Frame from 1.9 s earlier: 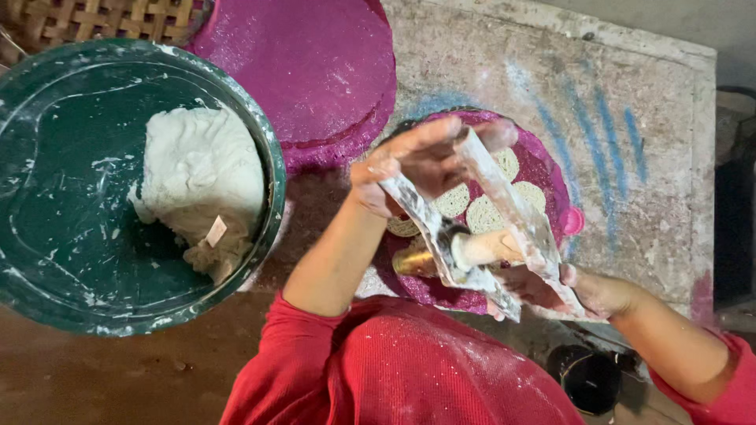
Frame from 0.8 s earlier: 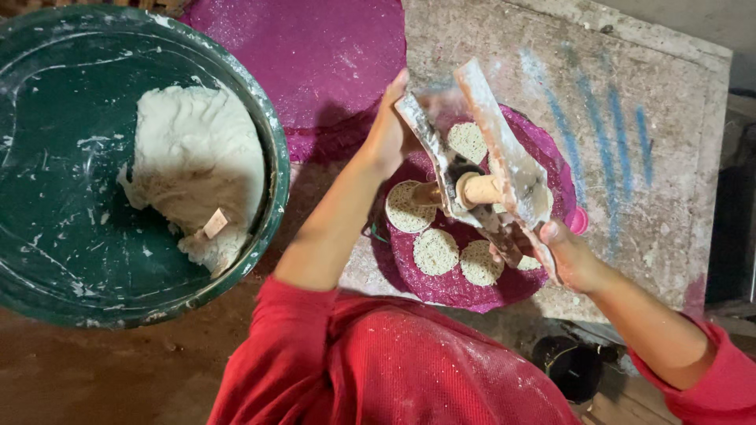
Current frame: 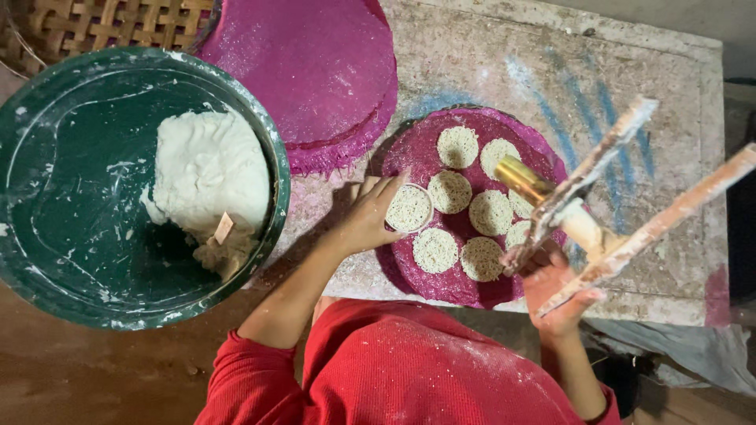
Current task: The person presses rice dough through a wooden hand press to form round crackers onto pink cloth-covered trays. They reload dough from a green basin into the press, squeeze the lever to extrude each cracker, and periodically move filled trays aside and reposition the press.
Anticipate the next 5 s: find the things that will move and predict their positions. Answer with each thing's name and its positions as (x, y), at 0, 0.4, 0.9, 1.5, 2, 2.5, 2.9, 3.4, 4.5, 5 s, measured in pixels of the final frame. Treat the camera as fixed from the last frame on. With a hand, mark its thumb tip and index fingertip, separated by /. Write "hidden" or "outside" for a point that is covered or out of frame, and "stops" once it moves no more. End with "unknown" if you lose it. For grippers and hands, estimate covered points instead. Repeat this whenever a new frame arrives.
wooden hand press with brass nozzle: (581, 224) (612, 231) (548, 208) (460, 133) (451, 135) (431, 122) (448, 114) (448, 118) (631, 238) (652, 239)
white plastic ring mold: (409, 208) (415, 154) (414, 160) (414, 160) (414, 160) (414, 160) (414, 160) (414, 160) (327, 233) (337, 240)
left hand: (405, 240)/(406, 169) (415, 187)/(408, 111) (421, 112)/(410, 89) (369, 70)/(383, 51) (368, 62)/(377, 63) (347, 39)/(365, 44) (369, 31)/(387, 34) (361, 30)/(397, 35) (339, 242)/(294, 200) (393, 245)/(372, 223)
right hand: (600, 297)/(532, 235) (627, 314)/(569, 244) (591, 265)/(523, 234) (523, 142)/(500, 186) (502, 154)/(503, 191) (473, 152)/(468, 182) (495, 140)/(493, 174) (490, 160)/(475, 148) (609, 261)/(649, 273) (531, 151)/(533, 135)

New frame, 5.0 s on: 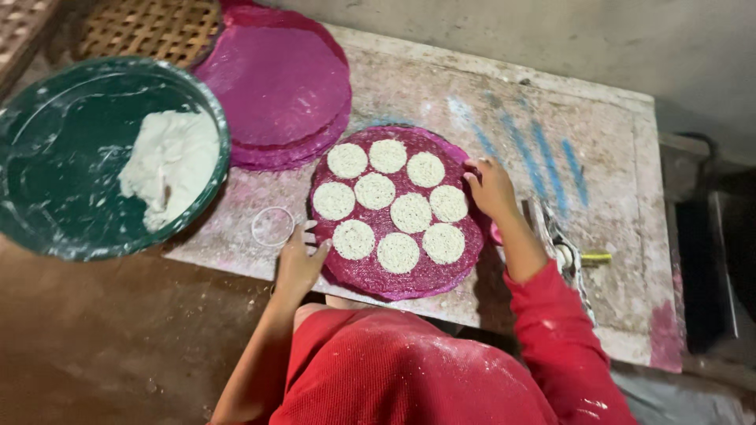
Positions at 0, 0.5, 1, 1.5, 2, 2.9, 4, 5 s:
wooden hand press with brass nozzle: (565, 257) (565, 257) (565, 257) (565, 257) (565, 257) (551, 219) (381, 202) (383, 189)
white plastic ring mold: (273, 227) (273, 227) (273, 227) (273, 227) (273, 227) (345, 217) (355, 216) (355, 216)
dark pink cloth with crackers: (393, 213) (391, 212) (388, 208) (550, 151) (581, 150) stops
left hand: (329, 241)/(314, 221) (319, 239)/(318, 223) (322, 230)/(317, 211) (506, 122)/(499, 94) (408, 143)/(408, 126) (324, 214)/(321, 204) (291, 146)/(308, 163) (300, 124)/(318, 140)
right hand: (457, 167)/(459, 153) (450, 172)/(458, 162) (450, 172)/(455, 158) (637, 121)/(653, 114) (582, 253)/(640, 219) (574, 282)/(533, 250) (411, 208)/(439, 243) (415, 195)/(435, 228)

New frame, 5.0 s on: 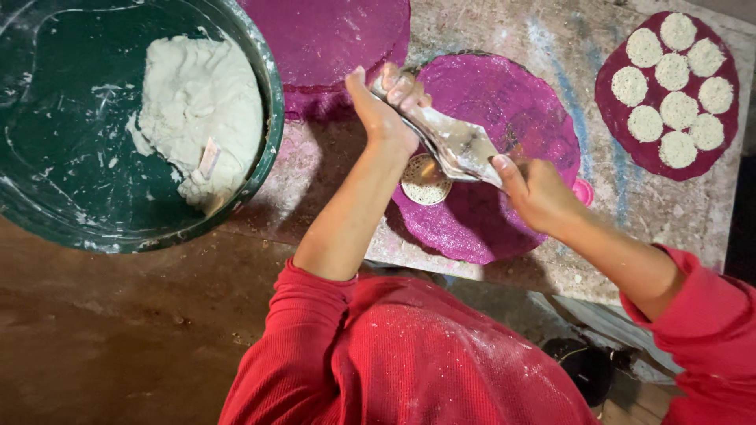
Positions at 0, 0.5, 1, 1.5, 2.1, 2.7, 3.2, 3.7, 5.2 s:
wooden hand press with brass nozzle: (455, 148) (475, 142) (576, 159) (639, 187) (397, 358) (69, 191) outside outside (9, 93)
white plastic ring mold: (426, 179) (426, 179) (424, 177) (439, 121) (440, 98) stops
flat wooden dough spatula: (208, 159) (208, 159) (208, 159) (208, 159) (208, 159) (207, 167) (206, 172) (243, 182) (166, 131)
left hand: (360, 61)/(386, 86) (392, 99)/(409, 118) (427, 204)/(401, 129) (450, 164)/(423, 68) (367, 297)/(381, 284) (121, 222)/(152, 207) (73, 146)/outside (89, 142)/(6, 120) (117, 110)/(61, 66)
right hand: (498, 159)/(510, 193) (512, 157)/(507, 178) (590, 203)/(542, 187) (624, 234)/(581, 209) (462, 342)/(444, 282) (264, 36)/(226, 23) (272, 146)/(268, 142) (317, 170)/(293, 163) (238, 140)/(214, 115)

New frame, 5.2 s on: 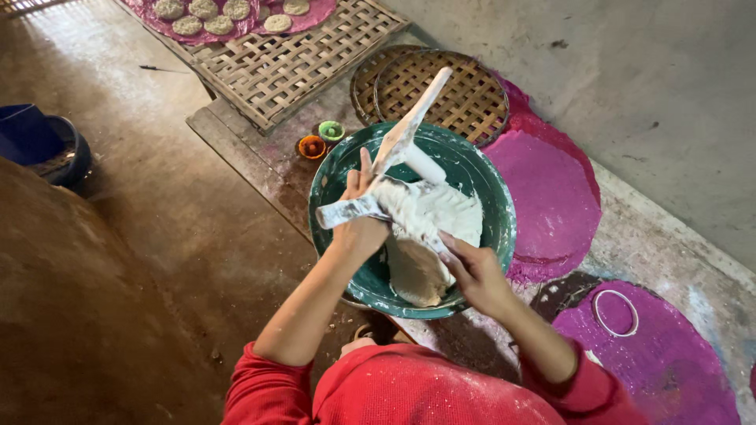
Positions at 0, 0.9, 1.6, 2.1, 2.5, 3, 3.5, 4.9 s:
wooden hand press with brass nozzle: (384, 183) (385, 219) (371, 197) (369, 175) (371, 195) (384, 159) (316, 150) outside
flat wooden dough spatula: (431, 238) (429, 221) (404, 216) (414, 234) (473, 158) (442, 188) (407, 235) (406, 262)
left hand: (394, 206)/(390, 173) (405, 234)/(409, 202) (385, 213)/(369, 167) (380, 196)/(371, 170) (351, 237)/(365, 206) (397, 206)/(396, 189) (344, 185)/(337, 153) (626, 318)/(622, 281)
right hand: (448, 260)/(438, 235) (496, 229)/(476, 217) (423, 248)/(414, 221) (457, 257)/(436, 226) (512, 181)/(492, 150) (447, 202)/(444, 190) (441, 249)/(432, 232) outside

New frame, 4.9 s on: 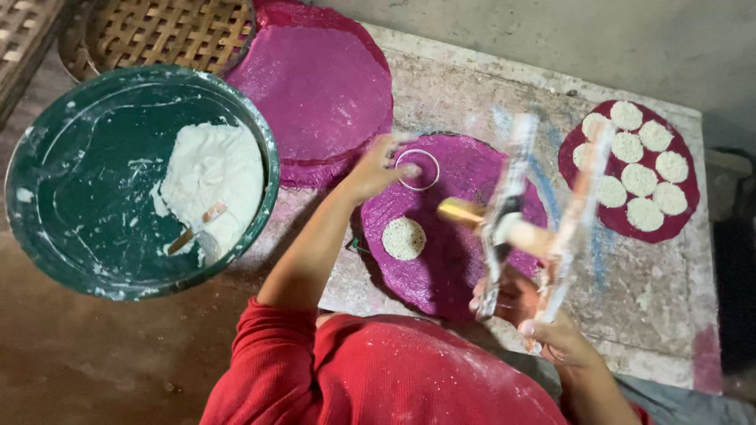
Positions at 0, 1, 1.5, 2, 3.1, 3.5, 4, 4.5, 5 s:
wooden hand press with brass nozzle: (520, 234) (562, 245) (458, 237) (430, 201) (446, 189) (443, 188) (540, 201) (514, 193) (426, 146)
white plastic ring mold: (417, 169) (414, 219) (408, 214) (408, 214) (408, 214) (408, 214) (416, 217) (411, 170) (412, 174)
left hand: (417, 172)/(415, 137) (407, 246)/(414, 240) (395, 155)/(431, 128) (353, 127)/(370, 128) (383, 111)/(398, 116) (378, 103)/(406, 106) (416, 249)/(424, 179) (429, 166)/(417, 123) (334, 68)/(358, 91)
right hand: (523, 327)/(492, 270) (539, 315)/(531, 265) (520, 269)/(479, 289) (479, 226)/(472, 271) (486, 218)/(488, 252) (475, 220)/(470, 226) (566, 260)/(538, 225) (555, 237)/(509, 228) (464, 158)/(471, 195)

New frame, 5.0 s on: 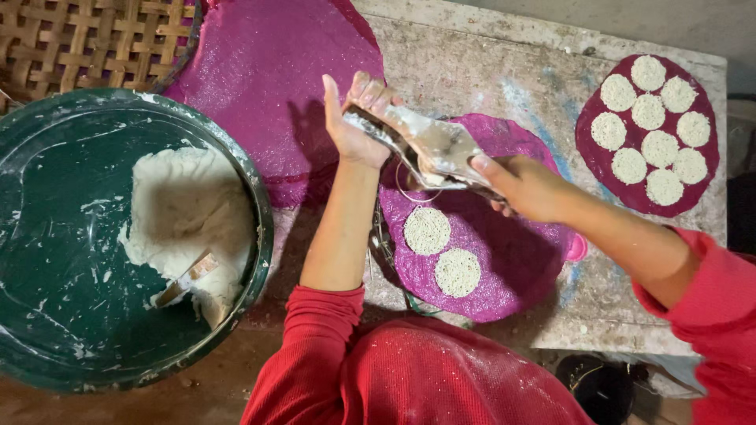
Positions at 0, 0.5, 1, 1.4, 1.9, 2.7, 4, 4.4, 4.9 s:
wooden hand press with brass nozzle: (437, 151) (449, 144) (447, 152) (447, 141) (550, 150) (514, 316) (192, 271) (190, 255) (156, 269)
white plastic ring mold: (419, 178) (419, 178) (419, 178) (419, 178) (421, 176) (480, 153) stops
left hand: (316, 66)/(351, 95) (338, 60)/(369, 88) (343, 78)/(369, 98) (339, 62)/(369, 82) (437, 187)/(402, 130) (511, 395)/(561, 321) (202, 322)/(209, 284) (205, 300)/(213, 284) (173, 303)/(176, 282)
right hand: (480, 160)/(486, 194) (487, 156)/(504, 182) (487, 160)/(498, 190) (477, 149)/(489, 172) (596, 213)/(545, 203) (556, 352)/(569, 302) (246, 288)/(201, 342) (235, 291)/(187, 334) (177, 262)/(77, 263)

